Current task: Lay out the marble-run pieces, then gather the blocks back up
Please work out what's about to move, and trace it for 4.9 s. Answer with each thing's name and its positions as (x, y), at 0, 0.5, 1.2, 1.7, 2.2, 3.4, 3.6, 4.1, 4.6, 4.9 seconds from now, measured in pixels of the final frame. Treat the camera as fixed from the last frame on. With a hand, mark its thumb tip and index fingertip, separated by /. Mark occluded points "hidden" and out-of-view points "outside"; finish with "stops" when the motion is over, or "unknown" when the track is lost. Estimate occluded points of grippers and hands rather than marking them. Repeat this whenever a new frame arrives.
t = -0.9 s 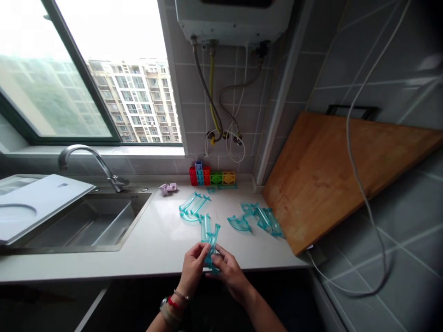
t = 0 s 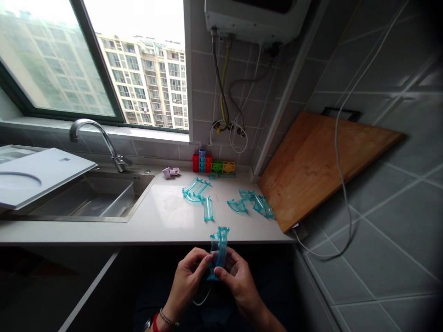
teal curved tube (two halves): (219, 253) (225, 269) (207, 285) (226, 275) (254, 254) (256, 233) (257, 234) (254, 230) stops
left hand: (211, 258)/(211, 263) (218, 275)/(221, 260) (194, 287)/(206, 279) (221, 278)/(220, 261) (244, 236)/(251, 246) (253, 242)/(253, 226) (253, 246)/(253, 226) (252, 247)/(252, 224) (253, 256)/(251, 230) (251, 258)/(251, 228)
right hand: (217, 269)/(216, 250) (217, 286)/(221, 262) (229, 289)/(223, 277) (233, 269)/(227, 272) (264, 243)/(253, 245) (262, 246)/(257, 230) (263, 247)/(256, 230) (263, 240)/(258, 224) stops

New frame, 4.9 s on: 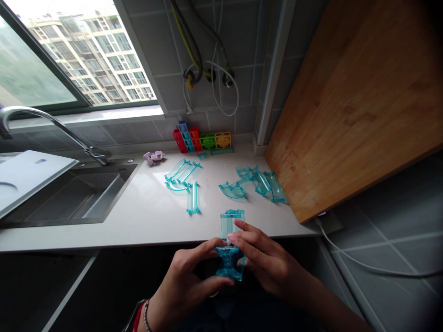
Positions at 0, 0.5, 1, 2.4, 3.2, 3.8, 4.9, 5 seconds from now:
teal curved tube (two halves): (231, 245) (232, 246) (231, 245) (229, 249) (213, 170) (216, 173) stops
left hand: (227, 288)/(224, 241) (228, 285)/(228, 242) (225, 276)/(226, 243) (196, 243)/(214, 249) (214, 180)/(207, 172) (207, 186)/(200, 177) (176, 217)/(180, 218) (175, 217)/(179, 219)
right hand: (251, 259)/(233, 240) (250, 258)/(230, 241) (248, 258)/(231, 238) (264, 251)/(242, 241) (250, 222)/(245, 221) (250, 221)/(245, 221) (190, 205)/(191, 197) (192, 205)/(193, 198)

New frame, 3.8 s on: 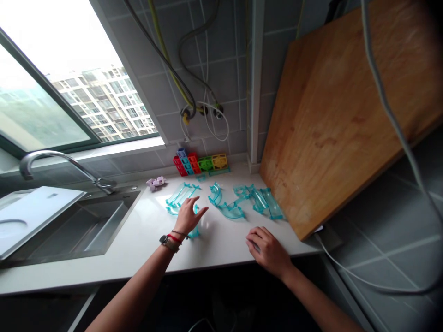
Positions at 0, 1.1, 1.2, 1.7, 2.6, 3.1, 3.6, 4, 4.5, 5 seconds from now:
teal straight half-tube: (194, 231) (190, 224) (190, 224) (196, 217) (185, 213) (189, 214) (187, 213) (189, 213) (182, 216) (172, 204)
teal straight half-tube: (190, 194) (190, 194) (190, 194) (190, 194) (190, 194) (193, 195) (191, 186) (197, 185) (202, 185) (185, 198)
left hand: (206, 209)/(200, 200) (177, 243)/(181, 244) (176, 243)/(180, 245) (182, 233)/(188, 230) (183, 199)/(189, 208) (186, 199)/(192, 208) (184, 199)/(191, 206) (186, 199)/(193, 208) (180, 201)/(185, 212) (168, 194)/(174, 202)
right hand: (251, 243)/(246, 243) (190, 230)/(192, 221) (193, 229)/(193, 221) (202, 223)/(205, 216) (188, 188)/(191, 193) (190, 195)/(195, 195) (187, 190)/(191, 190) (193, 185)/(197, 186) (196, 186)/(196, 184) (181, 195)/(178, 190)

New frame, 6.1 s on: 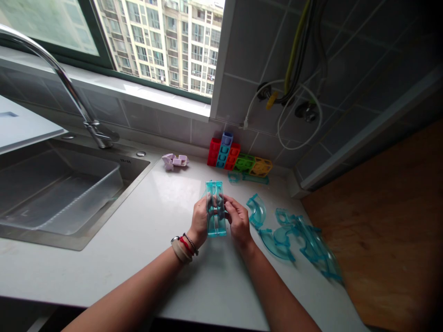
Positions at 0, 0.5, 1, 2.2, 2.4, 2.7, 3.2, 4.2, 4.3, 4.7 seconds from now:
teal straight half-tube: (213, 209) (240, 234) (251, 252) (264, 258) stops
teal straight half-tube: (220, 209) (244, 232) (254, 248) (266, 254) stops
teal curved half-tube: (200, 214) (200, 214) (200, 214) (226, 192) (216, 200) (217, 205) (214, 203) (218, 202) stops
teal wavy half-tube: (205, 190) (205, 190) (207, 194) (224, 186) (220, 184) (221, 187) (218, 185) (213, 181) (216, 183) (237, 196)
left hand: (213, 193)/(217, 205) (212, 194)/(217, 198) (219, 206)/(216, 200) (213, 189)/(216, 191) (212, 188)/(213, 187) (213, 189)/(218, 189) (212, 189)/(216, 187) (208, 188)/(200, 174) (209, 188)/(203, 175) (230, 206)/(226, 199)
right hand: (227, 203)/(218, 197) (244, 227)/(246, 210) (251, 260)/(251, 240) (230, 207)/(220, 207) (223, 210)/(217, 209) (218, 217)/(224, 201) (216, 217)/(229, 198) (228, 301)/(222, 274) (265, 298)/(255, 281) (285, 246)/(288, 229)

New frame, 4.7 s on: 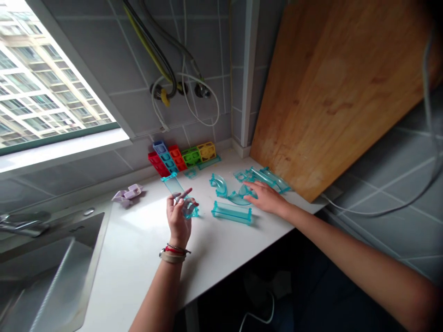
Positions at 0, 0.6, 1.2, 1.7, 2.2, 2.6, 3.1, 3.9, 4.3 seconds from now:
teal wavy half-tube: (176, 190) (195, 192) (197, 200) (197, 198) (196, 196) (198, 195) (195, 203) (195, 216) (195, 216)
teal wavy half-tube: (278, 181) (278, 181) (274, 179) (277, 167) (216, 184) (214, 195) (209, 206) (202, 215) (202, 216)
left hand: (184, 200)/(181, 197) (201, 202)/(200, 204) (196, 199)/(205, 204) (203, 201)/(207, 203) (202, 202)/(199, 198) (201, 201)/(196, 192) (194, 199)/(197, 194) (177, 196)/(184, 198) (177, 197)/(183, 198)
right hand: (246, 197)/(243, 184) (263, 195)/(257, 190) (279, 190)/(276, 184) (282, 181)/(286, 163) (226, 206)/(222, 200) (217, 213)/(217, 199) (215, 221)/(216, 205) (212, 225)/(209, 210) (210, 227)/(209, 211)

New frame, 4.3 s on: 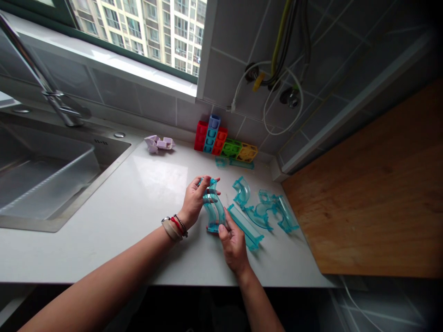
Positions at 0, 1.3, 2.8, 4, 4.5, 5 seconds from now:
teal curved half-tube: (204, 183) (204, 183) (204, 183) (204, 183) (205, 187) (242, 188)
teal wavy half-tube: (212, 205) (215, 201) (216, 201) (195, 232) (203, 233) (203, 233)
teal wavy half-tube: (217, 208) (221, 198) (222, 198) (200, 228) (209, 229) (209, 229)
left hand: (211, 176)/(211, 180) (205, 180)/(214, 176) (205, 181)/(204, 177) (197, 227)/(194, 213) (215, 190)/(210, 184) (252, 210)/(251, 183)
right hand: (220, 225)/(223, 208) (224, 226)/(232, 212) (231, 218)/(234, 205) (224, 230)/(218, 220) (266, 309)/(255, 306) (297, 259)/(287, 254)

